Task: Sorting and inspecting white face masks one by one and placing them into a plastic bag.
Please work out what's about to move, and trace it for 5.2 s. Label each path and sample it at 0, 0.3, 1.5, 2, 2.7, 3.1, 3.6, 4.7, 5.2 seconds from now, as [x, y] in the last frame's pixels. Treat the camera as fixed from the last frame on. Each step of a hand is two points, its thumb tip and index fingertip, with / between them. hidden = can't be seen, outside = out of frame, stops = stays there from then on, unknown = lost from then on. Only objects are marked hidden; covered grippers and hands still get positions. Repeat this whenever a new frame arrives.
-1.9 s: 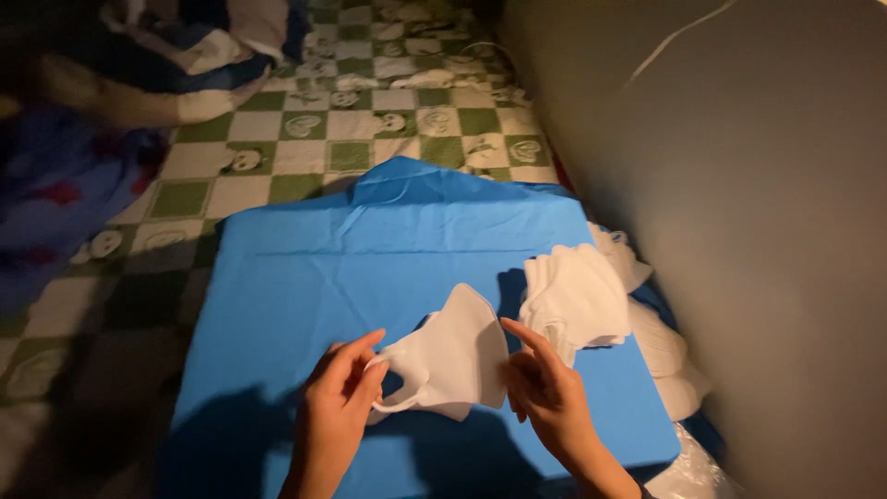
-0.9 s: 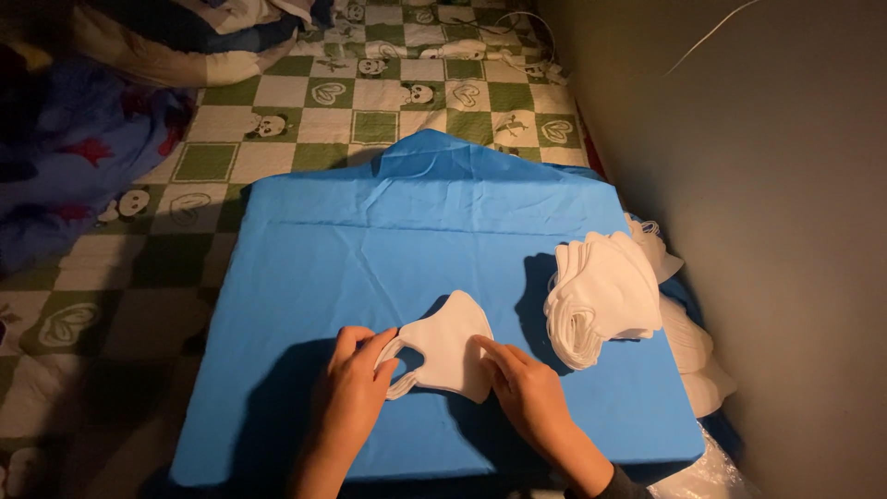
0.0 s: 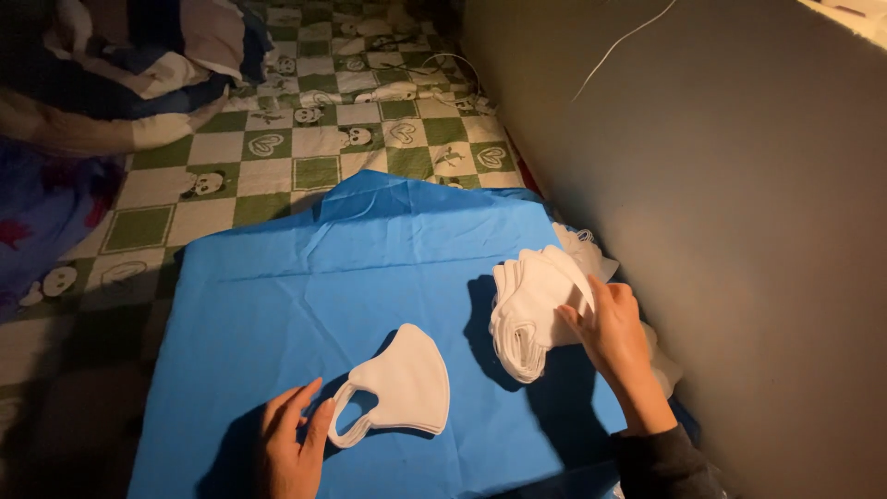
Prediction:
white face mask: [546, 299] [548, 301] [430, 390] [395, 375] [391, 377] [402, 377] stops
white face mask: hidden hidden [550, 295] [550, 295] [550, 295] [550, 295] [550, 295] [552, 304] [436, 400]
left hand: [332, 411]/[321, 389] [332, 412]/[321, 391] [401, 436]/[380, 390] [351, 393]/[354, 368] [343, 409]/[342, 379] [325, 410]/[313, 383] [327, 408]/[315, 386] [322, 410]/[312, 386] [394, 442]/[366, 377]
right hand: [559, 313]/[587, 279] [558, 317]/[577, 291] [487, 394]/[475, 371] [460, 383]/[452, 340] [447, 390]/[431, 367] [502, 356]/[501, 311] [551, 312]/[573, 291] [590, 313]/[585, 299] [489, 407]/[477, 394]

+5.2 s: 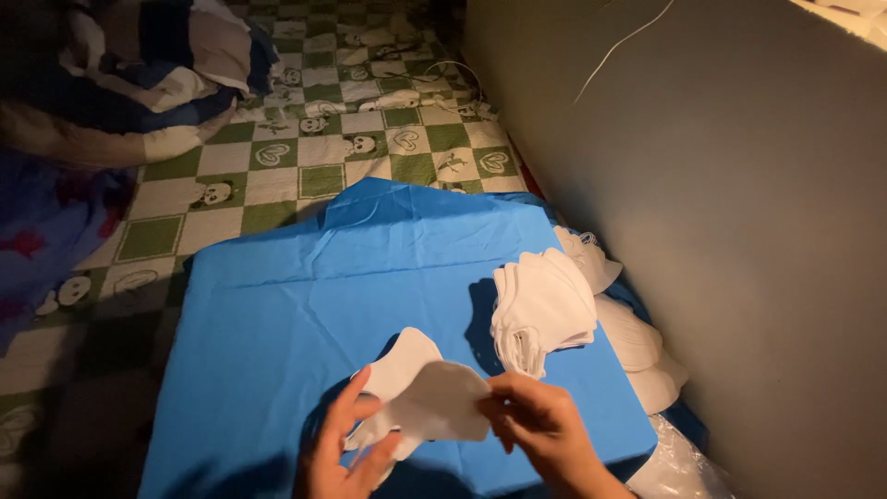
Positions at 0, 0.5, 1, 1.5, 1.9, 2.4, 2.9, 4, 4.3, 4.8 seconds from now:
white face mask: [437, 403] [406, 384] [382, 376] [377, 379] [395, 375] [395, 375] [395, 375] [395, 375] [395, 375] hidden
white face mask: [553, 301] [553, 301] [553, 301] [553, 301] [553, 301] [553, 301] [542, 298] [523, 322] [442, 373] [405, 369]
left hand: [396, 446]/[367, 381] [341, 408]/[343, 391] [348, 397]/[351, 375] [346, 407]/[343, 380] [346, 415]/[335, 391] [327, 407]/[324, 391] [327, 410]/[322, 392] [329, 408]/[313, 379] [400, 417]/[382, 359] [353, 387]/[351, 362]
right hand: [490, 410]/[477, 397] [453, 400]/[447, 352] [454, 385]/[442, 349] [448, 393]/[438, 360] [451, 392]/[441, 355] [554, 305]/[574, 268] [554, 308]/[565, 289] [569, 339]/[564, 323] [500, 379]/[494, 378] [455, 383]/[447, 336]

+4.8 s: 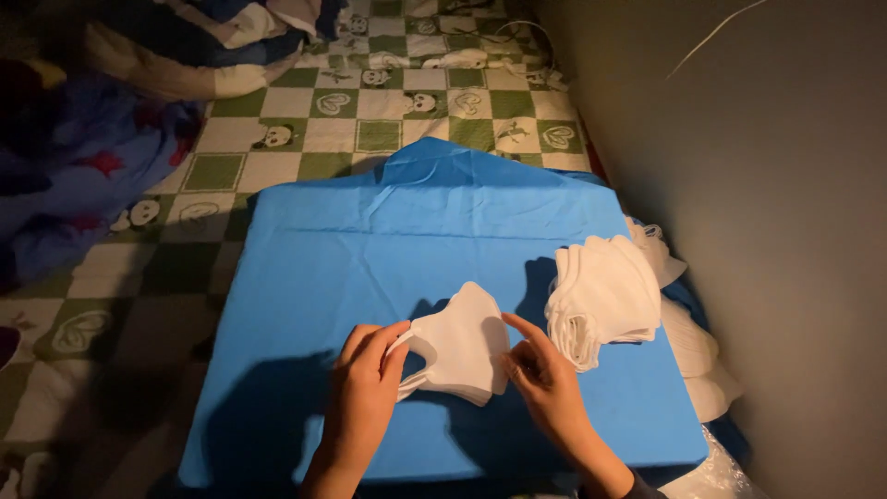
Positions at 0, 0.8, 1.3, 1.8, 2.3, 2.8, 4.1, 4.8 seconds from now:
white face mask: [614, 290] [614, 290] [614, 290] [614, 290] [614, 295] [615, 297] [433, 353] [450, 349]
left hand: [404, 352]/[405, 327] [388, 372]/[387, 343] [352, 356]/[354, 343] [351, 359]/[353, 348] [356, 359]/[355, 347] [357, 357]/[357, 342] [391, 363]/[396, 336] [390, 364]/[378, 338]
right hand: [503, 364]/[501, 317] [493, 375]/[481, 343] [576, 329]/[580, 300] [612, 314]/[637, 290] [630, 306]/[642, 295] [646, 307]/[652, 295] [495, 370]/[486, 331] [513, 363]/[506, 321]

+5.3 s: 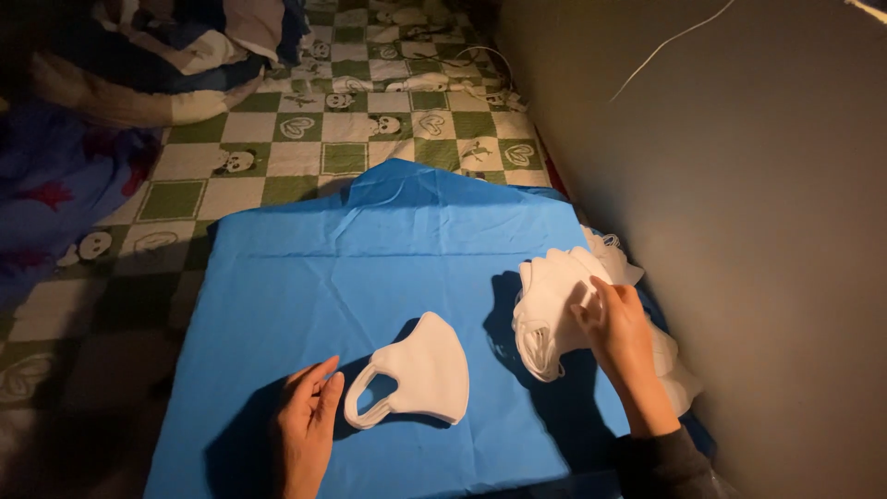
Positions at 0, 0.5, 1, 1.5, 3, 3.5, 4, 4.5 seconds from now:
white face mask: [561, 295] [562, 296] [560, 306] [457, 359] [424, 369] stops
white face mask: hidden hidden hidden [560, 293] [560, 293] [558, 298] [557, 299] [544, 315]
left hand: [341, 384]/[337, 366] [344, 384]/[339, 366] [346, 383]/[337, 360] [407, 393]/[391, 342] [334, 378]/[333, 364] [336, 380]/[335, 369] [338, 380]/[335, 368] [393, 389]/[379, 342]
right hand: [575, 312]/[591, 282] [572, 313]/[585, 282] [589, 311]/[597, 302] [517, 368]/[517, 329] [554, 322]/[553, 294] [569, 302]/[578, 281] [564, 307]/[576, 279] [593, 332]/[598, 325]

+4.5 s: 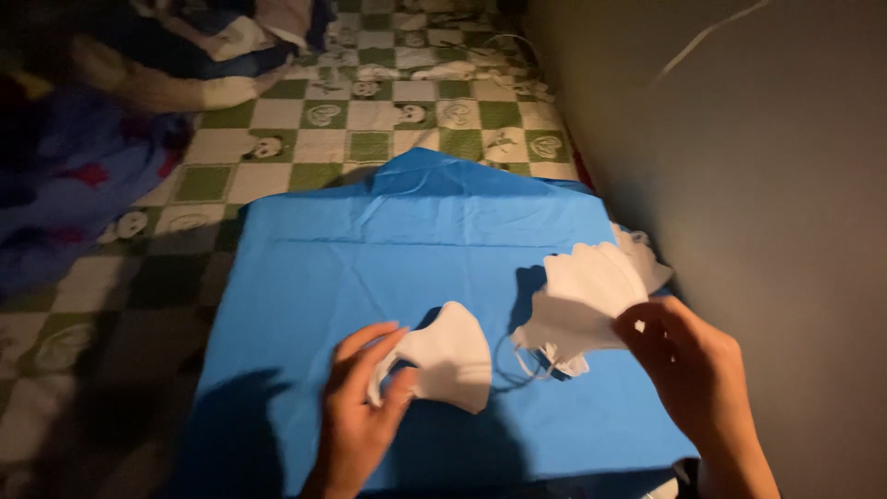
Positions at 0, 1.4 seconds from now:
white face mask: [574, 316] [433, 358]
left hand: [415, 381]/[402, 333] [386, 373]/[381, 344]
right hand: [621, 335]/[627, 328] [483, 369]/[466, 348]

